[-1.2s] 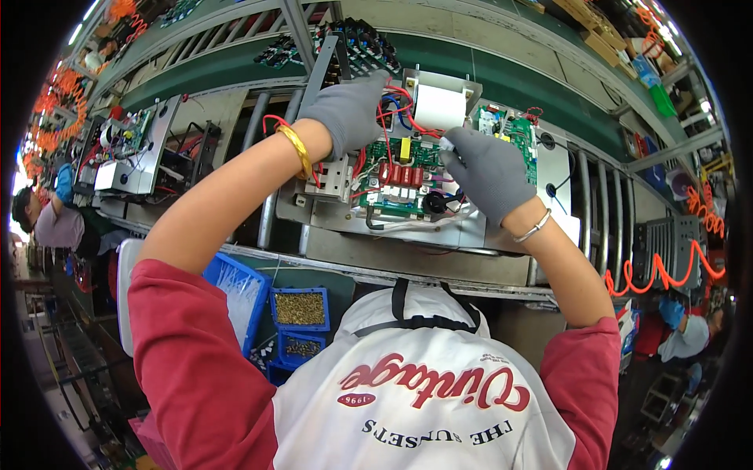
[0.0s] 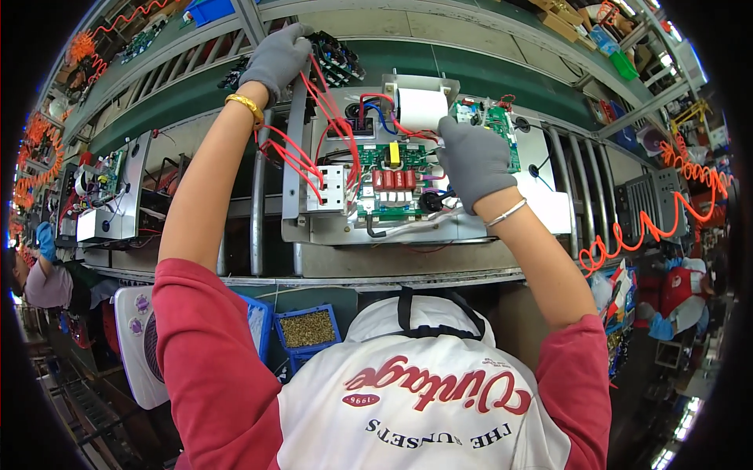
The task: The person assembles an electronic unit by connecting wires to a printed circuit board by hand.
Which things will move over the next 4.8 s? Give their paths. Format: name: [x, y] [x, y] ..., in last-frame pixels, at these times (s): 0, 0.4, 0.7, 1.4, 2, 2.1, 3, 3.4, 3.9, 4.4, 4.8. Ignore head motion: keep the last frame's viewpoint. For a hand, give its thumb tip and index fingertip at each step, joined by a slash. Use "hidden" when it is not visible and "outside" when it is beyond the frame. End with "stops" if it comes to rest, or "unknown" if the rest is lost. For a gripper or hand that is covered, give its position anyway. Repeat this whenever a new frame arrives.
bundle of red wires: [335, 115] [349, 104] [348, 100] [381, 108] [378, 113] [379, 112] [373, 108] [371, 131] [371, 151] stops
left hand: [305, 41]/[309, 28] [317, 39]/[329, 35] [316, 42]/[328, 38] [342, 45]/[354, 44] [338, 46]/[350, 42] [340, 47]/[349, 43] [334, 45]/[345, 42] [378, 97]/[385, 87] [369, 144]/[362, 136] [359, 151]/[361, 147] [358, 158]/[350, 151]
right hand: [440, 147]/[443, 134] [434, 154]/[433, 143] [436, 156]/[435, 146] [440, 155]/[439, 150] [440, 157]/[438, 151] [442, 159]/[437, 152] [415, 171]/[414, 155] [386, 168]/[387, 150] [391, 187]/[382, 166] [387, 173]/[376, 157] [385, 165]/[392, 151]

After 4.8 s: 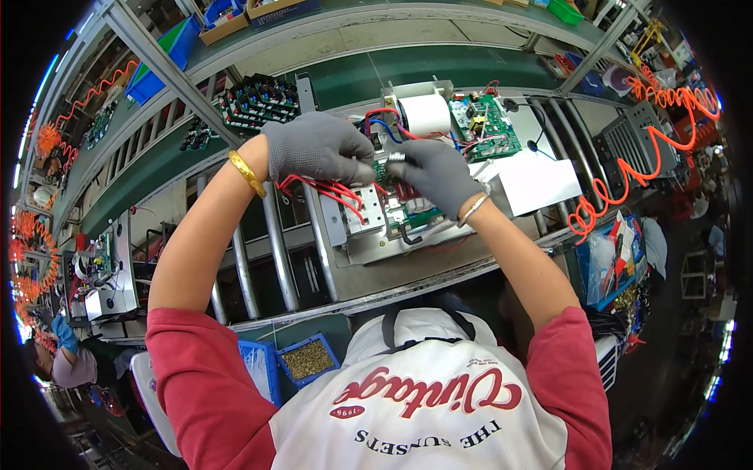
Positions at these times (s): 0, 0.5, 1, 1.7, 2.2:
left hand: [368, 177]/[356, 171] [373, 152]/[364, 149] [385, 150]/[376, 146] [383, 131]/[363, 135] [379, 132]/[367, 133]
right hand: [391, 177]/[394, 161] [381, 171]/[384, 145] [394, 158]/[398, 150] [397, 147]/[398, 135] [404, 151]/[408, 150]

